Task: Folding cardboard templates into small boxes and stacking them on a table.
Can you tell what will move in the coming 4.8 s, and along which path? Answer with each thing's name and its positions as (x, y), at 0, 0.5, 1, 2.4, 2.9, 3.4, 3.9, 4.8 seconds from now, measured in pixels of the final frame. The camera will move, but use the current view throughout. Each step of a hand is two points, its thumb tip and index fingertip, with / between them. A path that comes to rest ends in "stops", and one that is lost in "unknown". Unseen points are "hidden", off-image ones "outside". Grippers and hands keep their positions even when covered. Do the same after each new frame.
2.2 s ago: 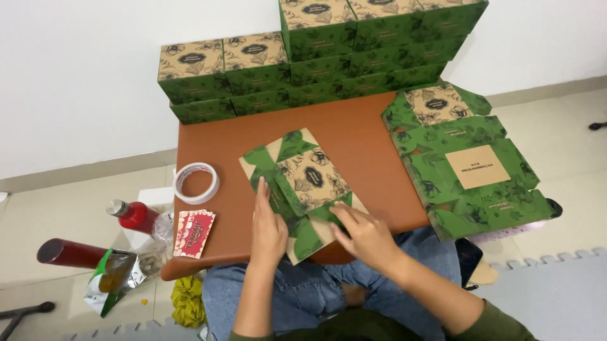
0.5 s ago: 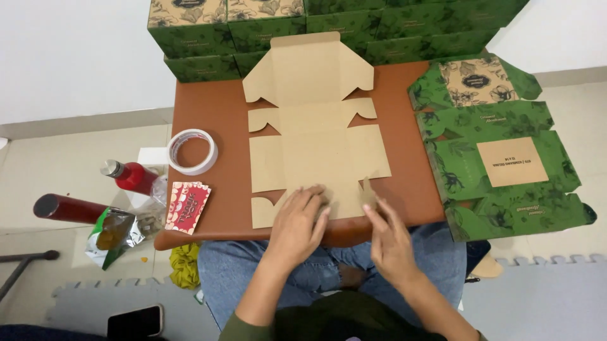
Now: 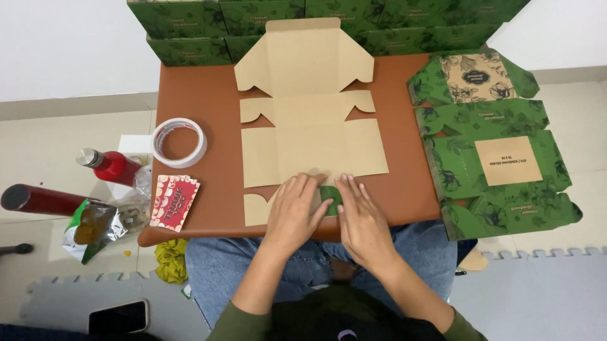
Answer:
left hand: (330, 203)/(326, 177) (332, 203)/(328, 175) (336, 202)/(331, 158) (338, 204)/(327, 168) (338, 204)/(327, 167) (337, 204)/(326, 168) (333, 203)/(323, 169) (324, 222)/(300, 188)
right hand: (342, 206)/(338, 178) (347, 203)/(336, 186) (344, 201)/(367, 176) (340, 143)/(342, 130) (338, 134)/(336, 113) (322, 130)/(331, 106) (339, 197)/(339, 165) (348, 206)/(354, 174)

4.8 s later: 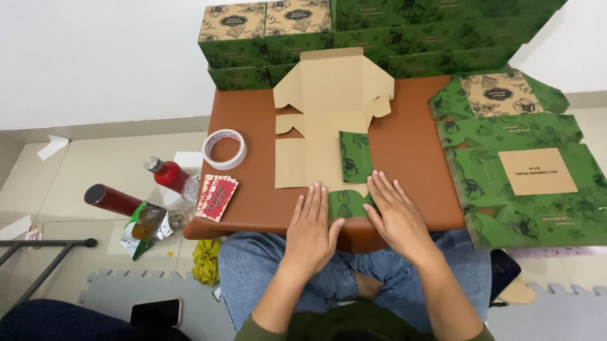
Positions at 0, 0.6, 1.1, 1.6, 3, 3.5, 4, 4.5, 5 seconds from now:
green and brown cardboard box template: (332, 137) (330, 139) (332, 135) (333, 136) (333, 134) (336, 149) (339, 163) stops
left hand: (342, 220)/(322, 189) (335, 226)/(327, 199) (335, 234)/(332, 212) (324, 213)/(302, 189) (319, 174)/(320, 152) (328, 164)/(324, 146) (327, 182)/(306, 154) (324, 157)/(312, 137) (316, 147)/(312, 144)
right hand: (365, 207)/(372, 178) (368, 223)/(370, 194) (374, 222)/(375, 206) (355, 206)/(351, 185) (353, 204)/(331, 179) (358, 220)/(335, 196) (361, 242)/(345, 212) (360, 240)/(344, 210) (364, 236)/(344, 212)

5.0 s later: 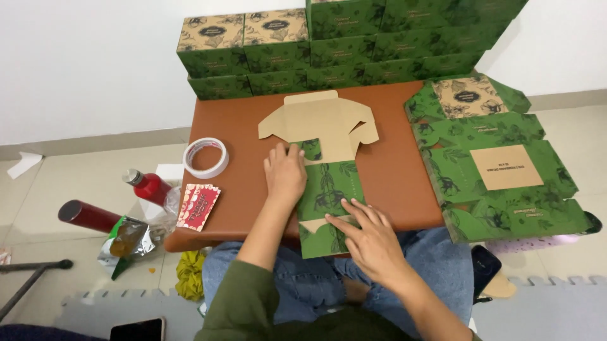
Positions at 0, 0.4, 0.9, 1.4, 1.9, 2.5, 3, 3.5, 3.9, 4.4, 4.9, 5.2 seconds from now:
green and brown cardboard box template: (322, 169) (326, 168) (324, 172) (329, 173) (328, 172) (326, 174) (333, 154) (338, 160) (335, 159) (328, 156) stops
left hand: (300, 152)/(296, 150) (300, 145)/(276, 137) (296, 148)/(296, 133) (296, 128)/(304, 113) (296, 120)/(293, 115) (298, 125)/(299, 110) (283, 138)/(268, 134) (288, 157)/(281, 126) (355, 183)/(354, 186) (355, 182)/(354, 187) (358, 187)/(358, 190) (364, 197)/(373, 203)
right hand: (350, 238)/(329, 215) (375, 144)/(376, 149) (344, 145)/(343, 125) (345, 121)/(333, 107) (343, 119)/(342, 122) (346, 109)/(337, 94) (416, 154)/(404, 136) (421, 206)/(425, 200) (418, 214)/(414, 211) (382, 192)/(381, 191) (382, 197)/(372, 194) (416, 178)/(396, 166)

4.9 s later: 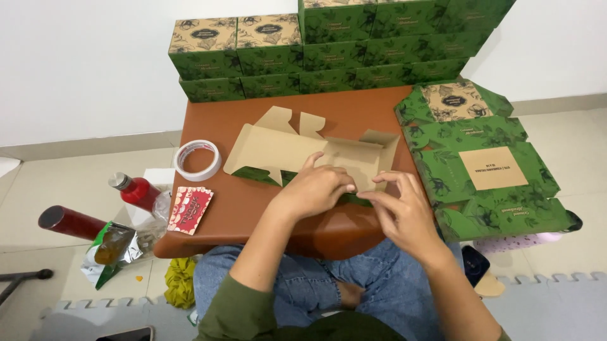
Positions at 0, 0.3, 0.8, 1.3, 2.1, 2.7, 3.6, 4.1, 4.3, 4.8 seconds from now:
green and brown cardboard box template: (318, 159) (318, 162) (347, 161) (327, 161) (330, 159) (330, 159) (328, 150) (324, 160) (317, 157) (322, 159)
left hand: (350, 189)/(349, 192) (356, 198)/(365, 204) (280, 192)/(295, 174) (306, 234)/(300, 228) (311, 212)/(307, 213) (318, 200)/(315, 204) (321, 202)/(319, 204) (269, 196)/(273, 174) (302, 221)/(305, 193) (309, 201)/(304, 196)
right hand: (373, 197)/(364, 195) (405, 180)/(386, 168) (382, 239)/(379, 230) (330, 201)/(324, 186) (331, 200)/(328, 204) (378, 184)/(368, 179) (335, 197)/(322, 195) (349, 193)/(335, 184) (365, 186)/(354, 168) (348, 208)/(342, 203)

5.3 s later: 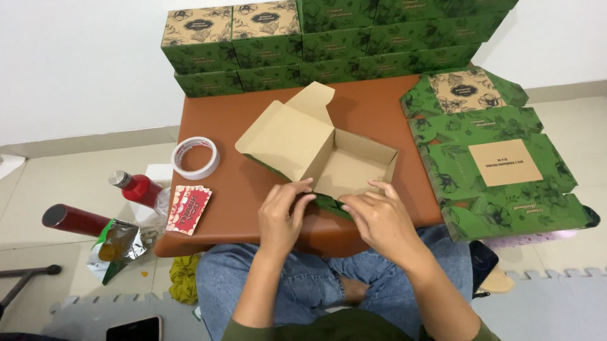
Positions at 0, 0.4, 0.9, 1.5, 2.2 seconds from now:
left hand: (316, 194)/(312, 192) (319, 196)/(320, 199) (314, 200)/(311, 199) (298, 191)/(312, 192) (221, 199)/(210, 184)
right hand: (349, 206)/(342, 203) (348, 209)/(342, 203) (346, 215)/(340, 213) (345, 232)/(341, 196) (354, 228)/(350, 205)

